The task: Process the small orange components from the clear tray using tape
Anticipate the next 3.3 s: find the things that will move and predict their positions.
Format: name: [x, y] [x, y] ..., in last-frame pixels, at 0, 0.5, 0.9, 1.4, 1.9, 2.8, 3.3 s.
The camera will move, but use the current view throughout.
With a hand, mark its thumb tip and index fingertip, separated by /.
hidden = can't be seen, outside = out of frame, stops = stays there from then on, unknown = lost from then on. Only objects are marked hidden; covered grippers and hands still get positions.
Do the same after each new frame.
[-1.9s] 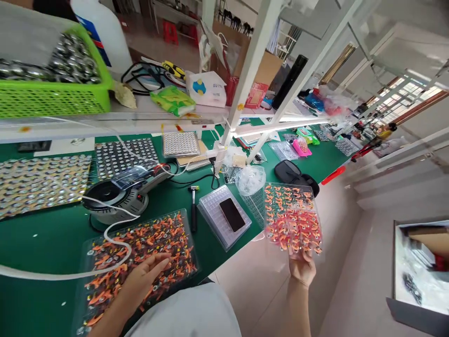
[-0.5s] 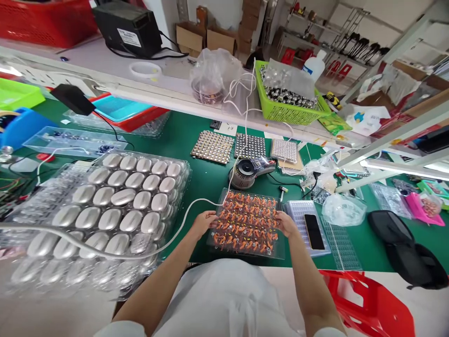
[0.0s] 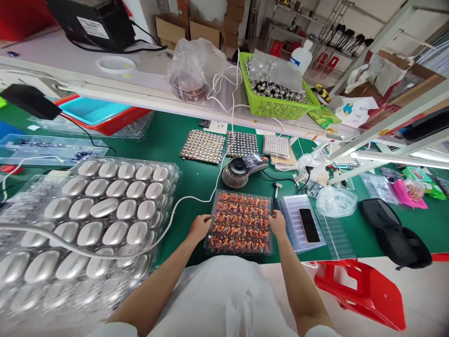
small orange component: hidden hidden hidden hidden [222, 199] [213, 204] [218, 215]
left hand: [211, 220]/[212, 217] [210, 213]/[210, 207] [225, 194]/[222, 197] [221, 194]/[220, 199] [219, 199]/[219, 203] [211, 205]/[213, 209] [217, 215]/[220, 220]
right hand: [269, 216]/[273, 211] [271, 215]/[274, 209] [256, 224]/[256, 221] [246, 220]/[244, 217] [228, 199]/[227, 200] [225, 198]/[226, 196] [226, 209]/[223, 210]

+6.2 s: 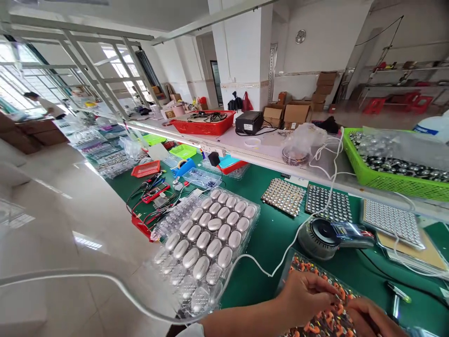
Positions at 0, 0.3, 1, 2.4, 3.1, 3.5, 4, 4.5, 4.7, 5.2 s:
small orange component: [340, 301] [335, 295] [324, 288] [325, 288] [325, 288] [321, 284] [318, 287] [318, 292] [319, 295] [321, 300]
left hand: [340, 300]/[340, 295] [334, 294]/[334, 289] [319, 287]/[323, 285] [321, 290]/[325, 286] [322, 292]/[328, 291] [315, 287]/[321, 286] [314, 285]/[315, 282] [317, 291]/[310, 286] [314, 294]/[314, 288] [320, 301]/[320, 301]

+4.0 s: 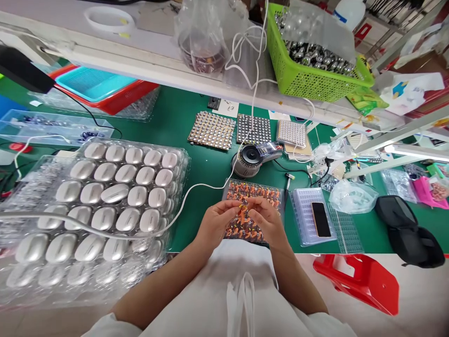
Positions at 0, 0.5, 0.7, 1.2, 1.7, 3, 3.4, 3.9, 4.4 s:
small orange component: [243, 208] [243, 211] [244, 213] [245, 217] [241, 241] hidden hidden hidden hidden
small orange component: hidden hidden hidden hidden hidden [231, 180] [248, 202] [238, 202] [230, 200]
left hand: [240, 208]/[241, 205] [242, 212]/[237, 209] [239, 216]/[239, 211] [244, 218]/[244, 218] [245, 237]/[247, 234] [231, 181]/[233, 182] [245, 203]/[246, 199] [238, 203]/[237, 202] [231, 199]/[229, 201]
right hand: [250, 210]/[247, 202] [247, 211]/[247, 211] [251, 210]/[251, 211] [250, 218]/[248, 217] [243, 241]/[244, 223] [250, 193]/[251, 199] [252, 204]/[253, 211] [253, 181]/[251, 181] [238, 156]/[236, 158]

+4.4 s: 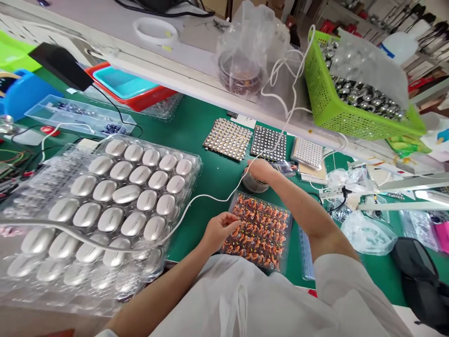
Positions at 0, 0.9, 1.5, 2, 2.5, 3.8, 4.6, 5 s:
small orange component: [240, 222] [252, 222] [257, 244] [257, 245] [256, 245] [253, 244] [253, 260] [245, 207]
left hand: [241, 222]/[238, 222] [250, 227]/[251, 221] [253, 246]/[257, 239] [255, 255]/[260, 243] [254, 249]/[254, 242] [251, 249]/[252, 247] [252, 258]/[255, 256] [243, 210]/[244, 212]
right hand: [252, 172]/[250, 174] [265, 228]/[261, 227] [261, 246]/[260, 243] [260, 244]/[260, 243] [262, 244]/[259, 232] [258, 246]/[256, 245] [249, 259]/[245, 235] [252, 205]/[251, 202]

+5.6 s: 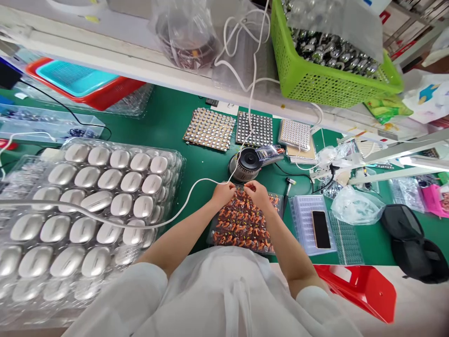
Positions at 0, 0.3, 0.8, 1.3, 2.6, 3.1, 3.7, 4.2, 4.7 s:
small orange component: hidden [235, 186] [247, 221] [231, 229] [219, 209] [235, 229] [235, 238] stops
left hand: [235, 188]/[236, 189] [238, 187]/[237, 185] [242, 227]/[244, 217] [227, 225]/[227, 227] [218, 210]/[221, 209] [233, 233]/[237, 226] [231, 245]/[239, 236] [232, 246]/[241, 235] [231, 241]/[232, 233]
right hand: [246, 188]/[245, 188] [257, 199]/[256, 199] [255, 225]/[255, 222] [241, 237]/[234, 231] [242, 175]/[240, 178] [243, 239]/[243, 238] [237, 241]/[238, 242] [237, 236]/[239, 236] [239, 236]/[235, 228]

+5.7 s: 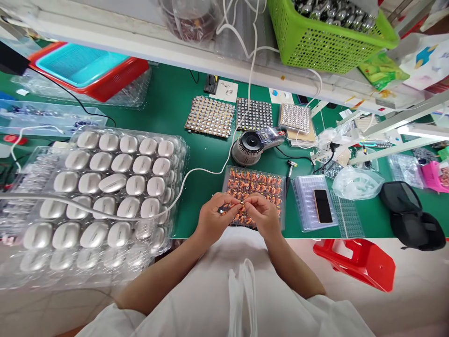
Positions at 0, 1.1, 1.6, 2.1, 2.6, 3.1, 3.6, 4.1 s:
small orange component: [242, 203] [242, 201] [245, 172] hidden hidden hidden hidden hidden
small orange component: hidden hidden hidden hidden [265, 187] [253, 199] [244, 205] [237, 196]
left hand: [239, 205]/[238, 206] [241, 202]/[243, 202] [243, 171]/[245, 172] [247, 170]/[245, 167] [256, 187]/[258, 181] [250, 202]/[251, 200] [239, 204]/[241, 203] [234, 198]/[238, 198]
right hand: [247, 204]/[243, 206] [241, 202]/[241, 195] [247, 174]/[250, 174] [252, 172]/[251, 173] [270, 185]/[268, 193] [256, 201]/[254, 200] [248, 204]/[246, 206] [245, 138]/[242, 136]

